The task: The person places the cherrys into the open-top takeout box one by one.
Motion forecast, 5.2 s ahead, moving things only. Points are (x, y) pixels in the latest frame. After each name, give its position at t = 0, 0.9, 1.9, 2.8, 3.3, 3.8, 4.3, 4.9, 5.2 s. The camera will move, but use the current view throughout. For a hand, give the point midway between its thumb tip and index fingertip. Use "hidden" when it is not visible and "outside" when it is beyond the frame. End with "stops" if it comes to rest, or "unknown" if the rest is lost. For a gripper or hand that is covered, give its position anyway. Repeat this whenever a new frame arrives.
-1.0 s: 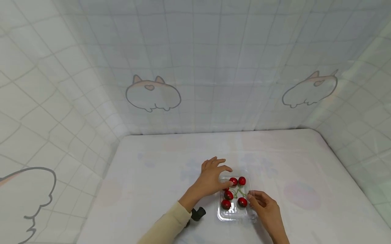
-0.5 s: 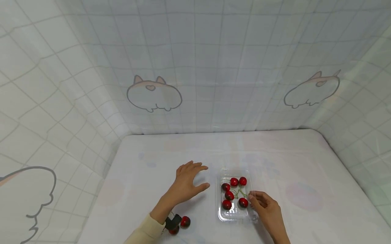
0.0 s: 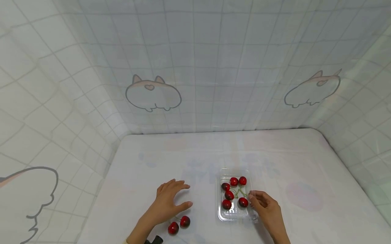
pair of red cherries with green stems: (180, 224) (180, 224) (179, 215) (184, 197) (202, 188) (218, 185) (232, 183) (240, 186) (240, 188)
left hand: (185, 198) (180, 220) (180, 218) (185, 199) (202, 190) (218, 187) (233, 185) (239, 189) (239, 192)

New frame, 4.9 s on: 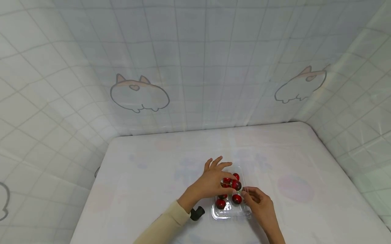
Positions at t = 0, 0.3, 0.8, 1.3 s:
pair of red cherries with green stems: (232, 184) (232, 187) (233, 193) (233, 194)
left hand: (232, 187) (232, 190) (232, 196) (232, 197)

